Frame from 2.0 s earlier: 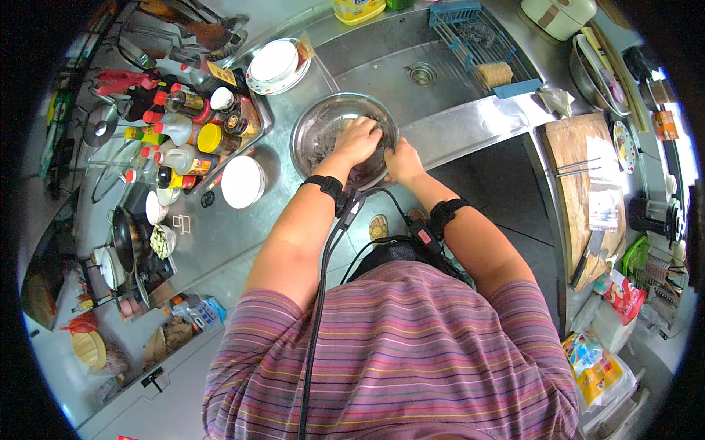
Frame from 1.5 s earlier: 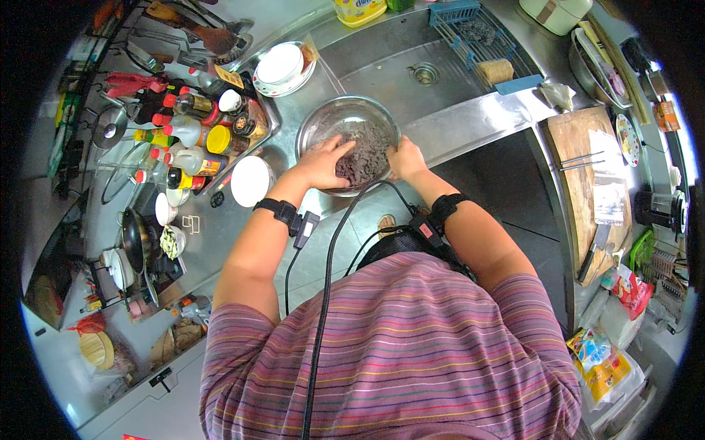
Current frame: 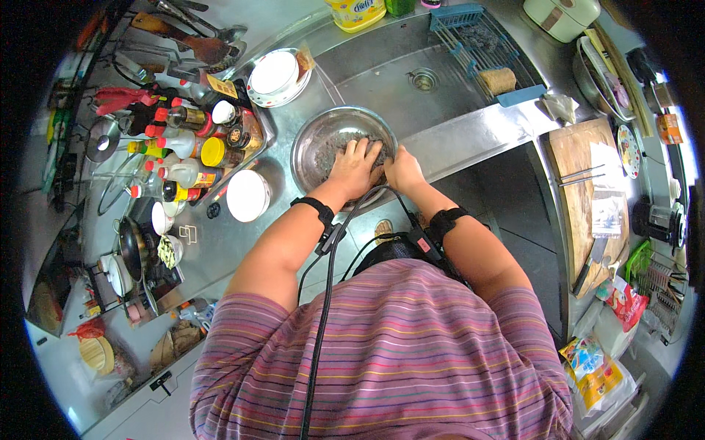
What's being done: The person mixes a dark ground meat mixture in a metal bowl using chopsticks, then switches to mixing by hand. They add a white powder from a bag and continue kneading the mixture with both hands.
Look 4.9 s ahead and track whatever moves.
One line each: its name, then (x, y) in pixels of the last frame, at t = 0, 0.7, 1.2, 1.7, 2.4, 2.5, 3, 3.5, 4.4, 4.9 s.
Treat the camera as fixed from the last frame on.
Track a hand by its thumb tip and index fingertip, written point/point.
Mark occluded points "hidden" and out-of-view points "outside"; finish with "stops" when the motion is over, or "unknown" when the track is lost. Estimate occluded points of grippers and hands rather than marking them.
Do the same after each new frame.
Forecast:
dark ground meat mixture: (358, 165) (364, 170) (362, 171) (361, 185) (365, 183) (362, 186) (355, 191) (360, 184) (346, 188) (347, 182)
left hand: (380, 168)/(377, 144) (370, 139)/(361, 132) (365, 141)/(359, 131) (366, 180)/(380, 167) (384, 168)/(384, 160) (378, 179)/(379, 171) (370, 195)/(377, 171) (369, 168)/(369, 158) (334, 190)/(344, 171) (360, 184)/(341, 154)
right hand: (388, 158)/(397, 156) (390, 158)/(397, 155) (389, 160)/(395, 159) (390, 148)/(401, 140) (394, 155)/(400, 132) (392, 155)/(398, 133) (387, 158)/(391, 137) (384, 159)/(392, 138) (386, 163)/(392, 154) (386, 165)/(394, 154)

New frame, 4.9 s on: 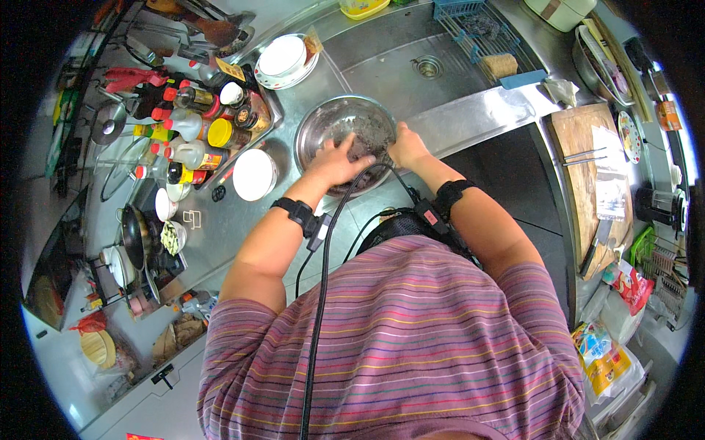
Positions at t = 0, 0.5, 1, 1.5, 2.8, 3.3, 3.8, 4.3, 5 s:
stainless steel mixing bowl: (346, 144) (345, 144) (346, 145) (339, 155) (337, 159) (341, 154) (340, 145) stops
dark ground meat mixture: (355, 161) (360, 158) (364, 155) (356, 163) (353, 162) (361, 164) (366, 158) (354, 158) (340, 157)
left hand: (367, 162)/(348, 134) (359, 169)/(350, 144) (362, 165)/(362, 139) (357, 155)/(344, 130) (344, 137)/(339, 128) (380, 146)/(380, 141) (379, 135)/(376, 134) (366, 160)/(364, 143) (361, 152)/(359, 144)
right hand: (393, 144)/(400, 134) (393, 142)/(401, 132) (386, 129)/(398, 119) (379, 141)/(394, 137) (376, 135)/(386, 129) (374, 112)/(381, 101) (389, 141)/(397, 131) (381, 138)/(390, 126) (370, 145)/(377, 132)

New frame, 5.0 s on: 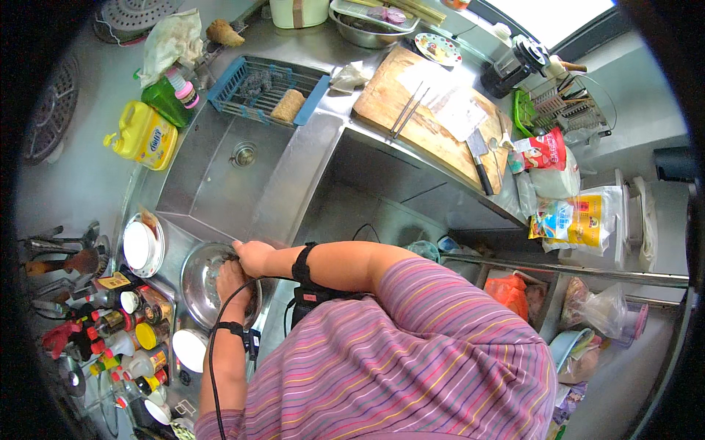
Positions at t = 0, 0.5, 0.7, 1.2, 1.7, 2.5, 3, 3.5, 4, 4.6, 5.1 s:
dark ground meat mixture: (235, 289) (245, 291) (241, 297) (249, 297) (233, 319) (240, 309) (238, 314) (241, 301) (238, 302) (231, 299) (231, 299)
left hand: (246, 272)/(239, 268) (228, 259)/(225, 263) (222, 263)/(218, 263) (251, 265)/(249, 261) (235, 298)/(232, 293) (232, 289)/(230, 275) (242, 295)/(232, 272) (220, 280)/(221, 272) (223, 294)/(214, 279) (204, 282)/(198, 287) (207, 286)/(201, 287)
right hand: (244, 265)/(242, 249) (253, 271)/(259, 251) (253, 265)/(255, 250) (255, 255)/(252, 240) (249, 257)/(247, 243) (250, 255)/(244, 240) (252, 254)/(247, 236) (380, 192)/(378, 185) (526, 215)/(523, 215) (572, 234)/(570, 236) (534, 217)/(536, 224)

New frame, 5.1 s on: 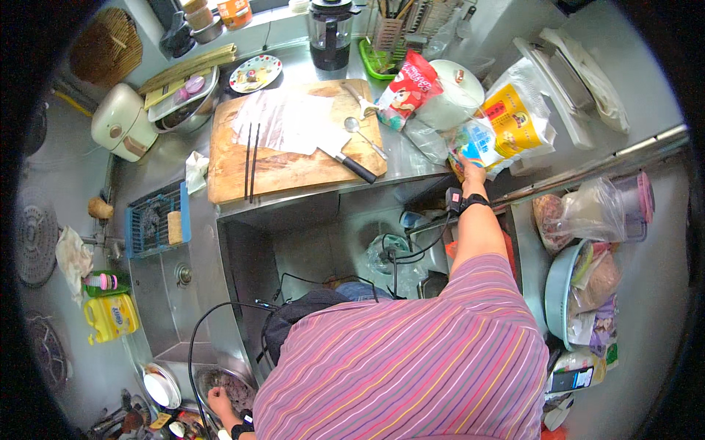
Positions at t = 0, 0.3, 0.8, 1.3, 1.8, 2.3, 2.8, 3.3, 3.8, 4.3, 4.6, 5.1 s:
dark ground meat mixture: (232, 392) (232, 392) (241, 392) (239, 386) (238, 389) (237, 401) (237, 404) stops
white, blue and yellow starch bag: (471, 145) (471, 145) (491, 159) (379, 153) (185, 320) (213, 374) (226, 379) (215, 372) (218, 376) (215, 382) (210, 376) (223, 388)
left hand: (221, 388)/(218, 390) (222, 391)/(220, 394) (232, 382)/(219, 378) (248, 382)/(223, 375) (232, 385)/(214, 377) (234, 399)/(217, 393) (235, 400)/(218, 395) (235, 403)/(215, 395) stops
right hand: (458, 154)/(467, 157) (460, 158)/(468, 162) (474, 172)/(478, 184) (389, 184)/(393, 175) (202, 334)/(194, 328) (213, 374)/(204, 383) (220, 381)/(216, 386) (214, 377)/(208, 378) (218, 383)/(210, 382) (214, 391)/(208, 388) (210, 386)/(204, 383) (217, 395)/(212, 390)

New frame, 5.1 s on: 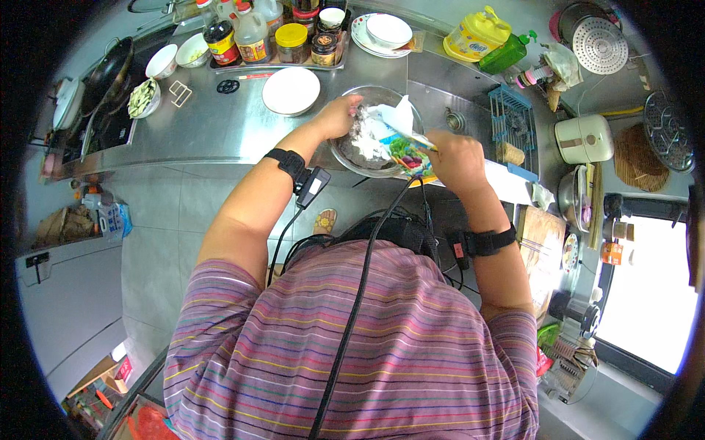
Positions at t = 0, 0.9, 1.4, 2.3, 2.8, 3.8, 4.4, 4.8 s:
white, blue and yellow starch bag: (400, 139) (442, 151) (464, 147) (581, 251) (535, 386) (497, 393) (547, 356) (547, 356)
left hand: (345, 118)/(362, 100) (354, 120)/(366, 106) (350, 122)/(365, 106) (336, 116)/(345, 105) (318, 95)/(324, 85) (333, 115)/(335, 98) (342, 162)/(360, 111) (346, 139)/(353, 123)
right hand: (426, 147)/(433, 145) (450, 158)/(455, 153) (446, 156)/(455, 153) (519, 223)/(524, 213) (488, 376)/(489, 378) (474, 376)/(473, 384) (488, 273)/(485, 273) (404, 158)/(401, 162)

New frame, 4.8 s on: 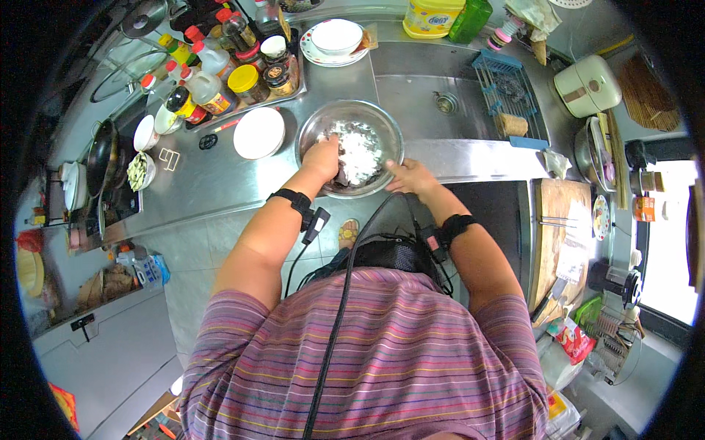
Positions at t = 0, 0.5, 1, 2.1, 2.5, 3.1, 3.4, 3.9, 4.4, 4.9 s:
dark ground meat mixture: (351, 158) (353, 159) (363, 158) (358, 173) (352, 171) (355, 172) (354, 182) (352, 175) (357, 156) (361, 162)
left hand: (330, 160)/(333, 141) (349, 152)/(358, 129) (388, 145)/(381, 142) (366, 159)/(373, 151) (363, 154)/(368, 133) (370, 152)/(370, 137) (363, 182)/(374, 169) (341, 183)/(361, 138) (371, 159)/(357, 112) (362, 154)/(373, 147)
right hand: (391, 165)/(392, 167) (385, 161)/(391, 162) (386, 161)/(391, 159) (384, 159)/(393, 157) (386, 159)/(393, 155) (389, 157)/(394, 154) (390, 159)/(395, 155) (379, 154)/(400, 150) (378, 165)/(387, 162) (385, 164)/(393, 157)

